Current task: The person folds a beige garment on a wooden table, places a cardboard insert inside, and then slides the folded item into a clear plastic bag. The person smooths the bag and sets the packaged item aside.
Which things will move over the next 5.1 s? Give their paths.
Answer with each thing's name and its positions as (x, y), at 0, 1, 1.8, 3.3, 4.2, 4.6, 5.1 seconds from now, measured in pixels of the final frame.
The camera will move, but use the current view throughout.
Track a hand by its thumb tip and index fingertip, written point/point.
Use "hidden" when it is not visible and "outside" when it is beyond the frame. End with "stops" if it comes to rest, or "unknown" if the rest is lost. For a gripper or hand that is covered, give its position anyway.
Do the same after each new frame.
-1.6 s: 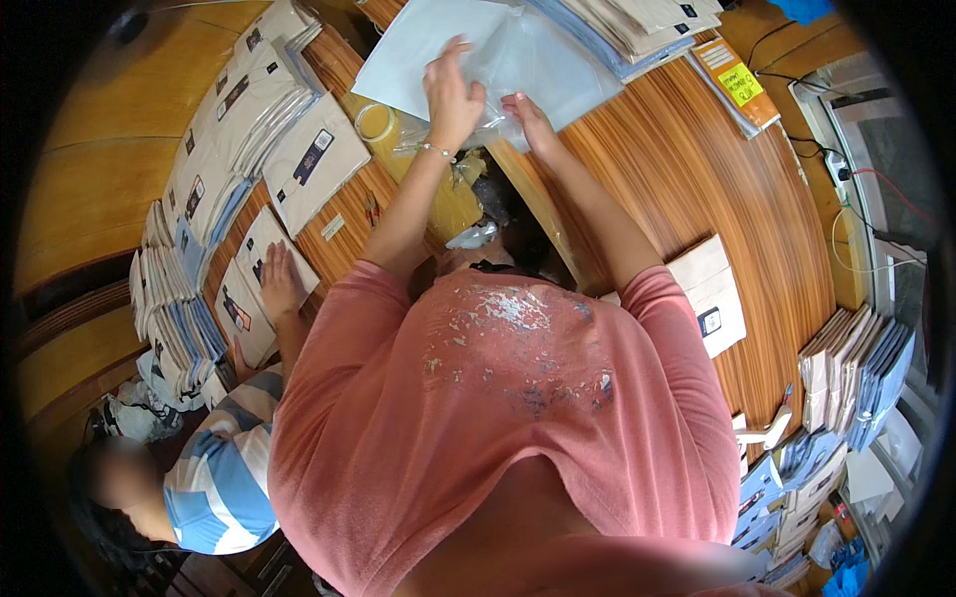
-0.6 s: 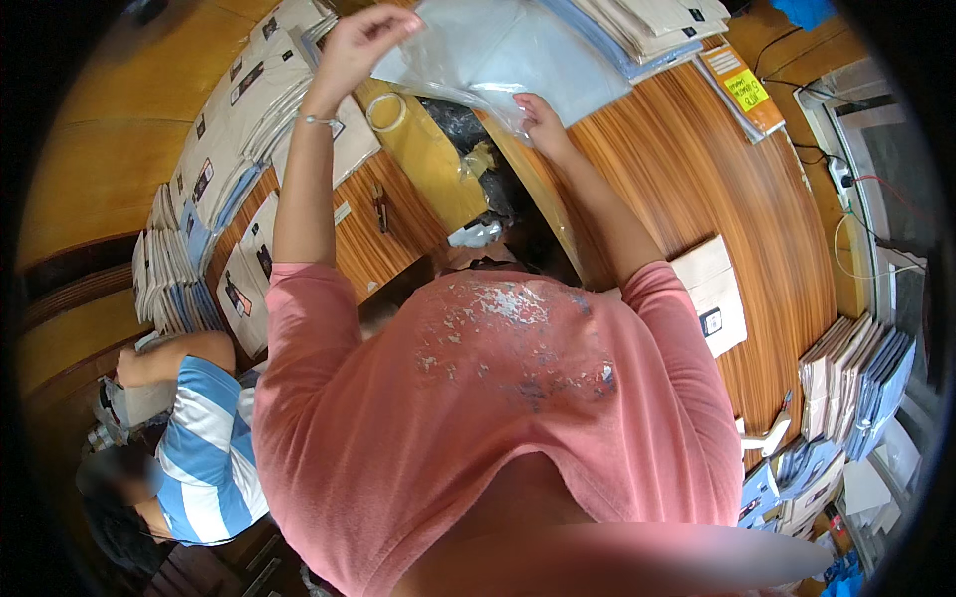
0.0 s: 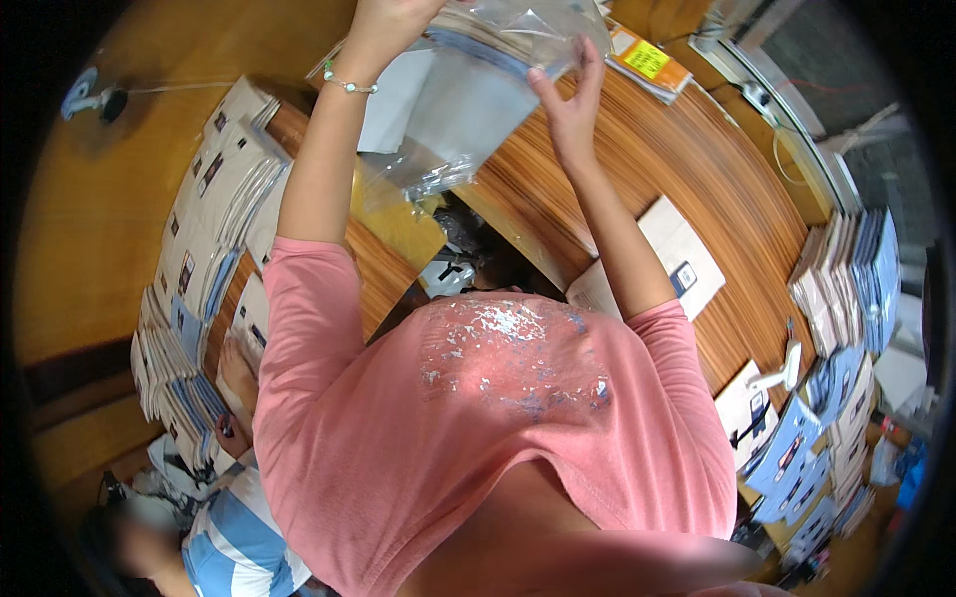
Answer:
clear plastic bag: (515, 37) (695, 177) (624, 131) (661, 172) (666, 174) (620, 180) (690, 151)
folded beige shirt with navy tag: (665, 264) (665, 264) (665, 264) (665, 264) (665, 264) (665, 264) (648, 282)
left hand: outside (687, 83)/(679, 78) (637, 37)/(639, 35) (620, 58)/(629, 43) (628, 63)/(629, 57) (686, 138)/(690, 126) (659, 190)/(659, 202)
right hand: (537, 69)/(581, 41) (785, 216)/(781, 207) (647, 170)/(659, 158) (768, 194)/(773, 179) (760, 198)/(761, 188) (677, 159)/(695, 133) (745, 193)/(744, 186)

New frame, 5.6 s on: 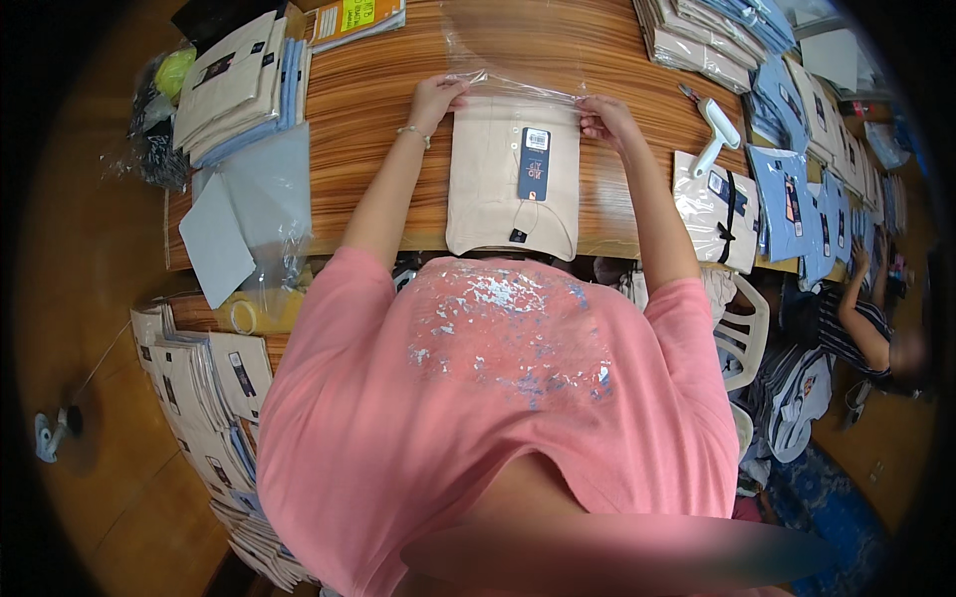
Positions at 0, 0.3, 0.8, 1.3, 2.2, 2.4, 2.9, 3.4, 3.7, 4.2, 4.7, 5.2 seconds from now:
clear plastic bag: (515, 42) (509, 48) (517, 61) (511, 145) (498, 178) (497, 176) (495, 162) (494, 161) (495, 166) (489, 95) (517, 112) (508, 120)
folded beige shirt with navy tag: (514, 176) (514, 176) (514, 176) (512, 176) (498, 177) (498, 176) (496, 162) (495, 162) (496, 167) (490, 95) (515, 108) (505, 114)
left hand: (470, 81)/(468, 81) (465, 96)/(460, 93) (468, 115)/(466, 105) (461, 219)/(463, 201) (448, 240)/(448, 247) (451, 246)/(451, 253) (526, 240)/(537, 191) (520, 244)/(531, 193) (517, 256)/(519, 192) (462, 128)/(467, 121) (499, 145)/(488, 125) (506, 207)/(509, 193)
right hand: (580, 97)/(578, 97) (566, 109)/(567, 107) (582, 125)/(579, 124) (572, 219)/(578, 217) (559, 239)/(565, 247) (558, 246)/(564, 253) (553, 193)/(559, 186) (554, 165)/(564, 157) (531, 211)/(526, 201) (558, 156)/(557, 139) (555, 162)/(549, 150) (524, 185)/(516, 177)

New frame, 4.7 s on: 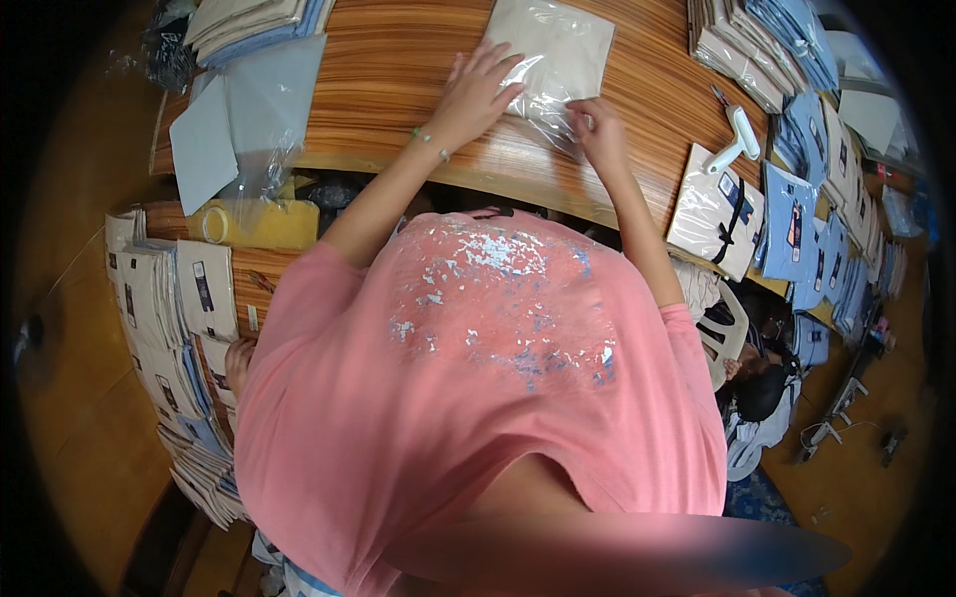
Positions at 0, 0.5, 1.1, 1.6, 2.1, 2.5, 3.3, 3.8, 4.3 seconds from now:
clear plastic bag: (547, 63) (534, 72) (534, 62) (532, 65) (533, 80) (526, 84) stops
folded beige shirt with navy tag: (547, 57) (537, 64) (536, 54) (534, 59) (537, 72) (529, 79) stops
left hand: (523, 87)/(516, 67) (511, 154)/(517, 141) (512, 140)/(522, 122) (494, 146)/(497, 129) (539, 127)/(569, 108) unknown
right hand: (571, 122)/(568, 108) (535, 137)/(528, 128) (534, 110)/(529, 90) (513, 128)/(510, 104) (476, 151)/(475, 146) (486, 182)/(476, 169) (542, 199)/(537, 190) (566, 203)/(562, 193) (561, 200)/(565, 186)

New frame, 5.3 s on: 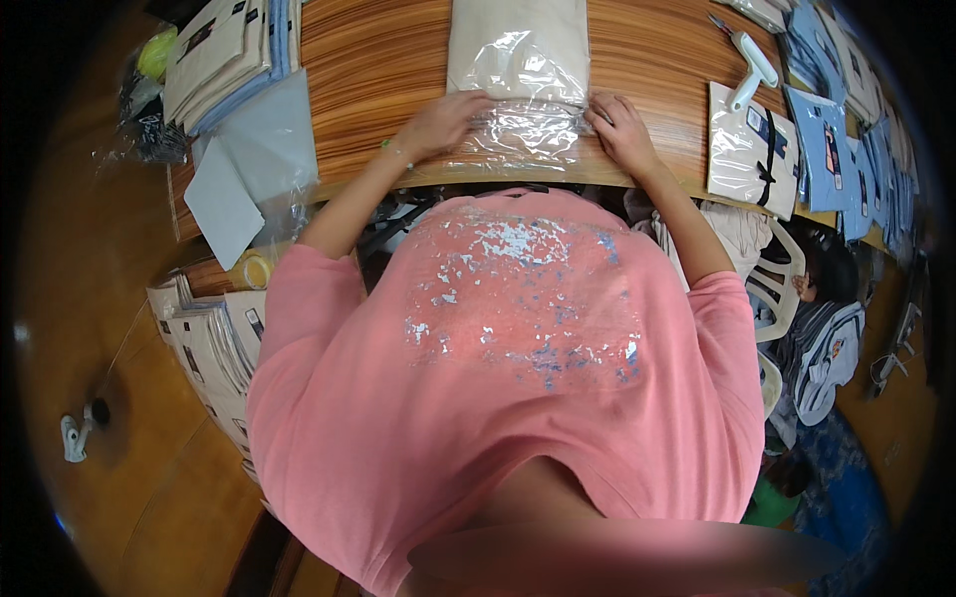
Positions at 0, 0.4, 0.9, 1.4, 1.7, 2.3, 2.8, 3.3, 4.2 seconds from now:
clear plastic bag: (518, 57) (517, 57) (513, 41) (514, 39) (517, 40) (513, 38) (516, 40) (527, 20) (541, 83)
folded beige shirt with navy tag: (518, 48) (517, 45) (513, 41) (514, 39) (517, 40) (513, 38) (516, 40) (527, 20) (541, 83)
left hand: (478, 120)/(492, 104) (446, 124)/(456, 111) (451, 80)/(452, 82) (452, 62)/(450, 72) (457, 61)/(453, 67) (460, 64)/(449, 66) (454, 68)/(450, 42) (466, 73)/(463, 40) (536, 68)/(532, 39)
right hand: (600, 126)/(590, 111) (593, 129)/(585, 118) (584, 77)/(584, 78) (583, 61)/(581, 64) (583, 61)/(580, 64) (580, 63)/(589, 58) (576, 70)/(584, 48) (580, 80)/(576, 61) (534, 64)/(539, 35)

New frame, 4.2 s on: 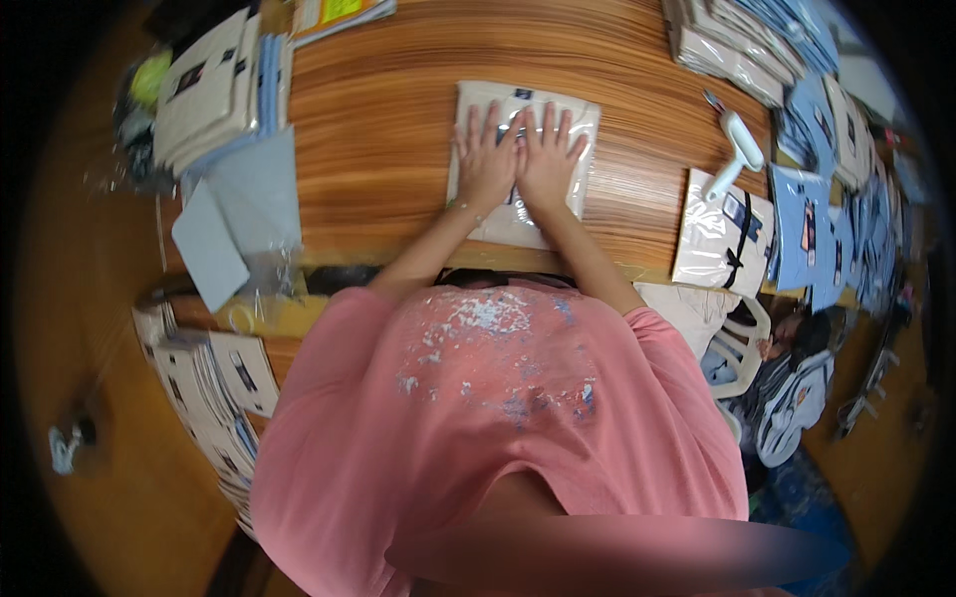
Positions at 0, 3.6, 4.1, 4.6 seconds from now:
clear plastic bag: (521, 164) (531, 175) (524, 108) (522, 126)
folded beige shirt with navy tag: (521, 164) (531, 175) (524, 108) (522, 126)
left hand: (518, 148)/(517, 117) (523, 157)/(530, 123) (521, 87)/(521, 59) (515, 106)/(516, 78)
right hand: (516, 143)/(525, 112) (510, 149)/(535, 123) (522, 81)/(529, 55) (520, 102)/(522, 73)

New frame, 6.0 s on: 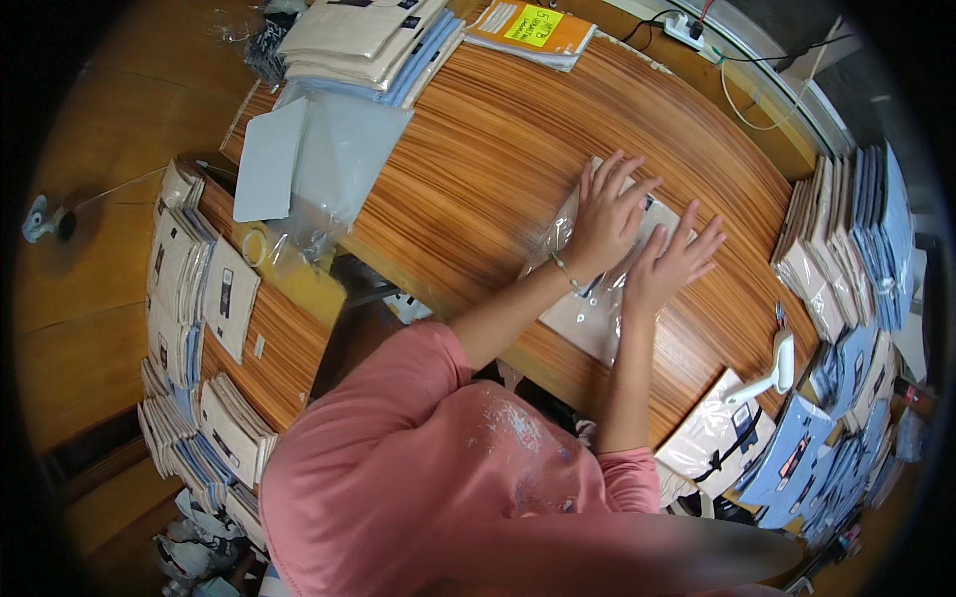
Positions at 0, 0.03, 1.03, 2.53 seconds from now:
left hand: (637, 208)/(646, 182) (635, 213)/(642, 186) (627, 207)/(625, 176) (361, 42)/(349, 22)
right hand: (653, 231)/(680, 207) (646, 232)/(669, 208) (628, 221)/(649, 204) (388, 40)/(414, 26)

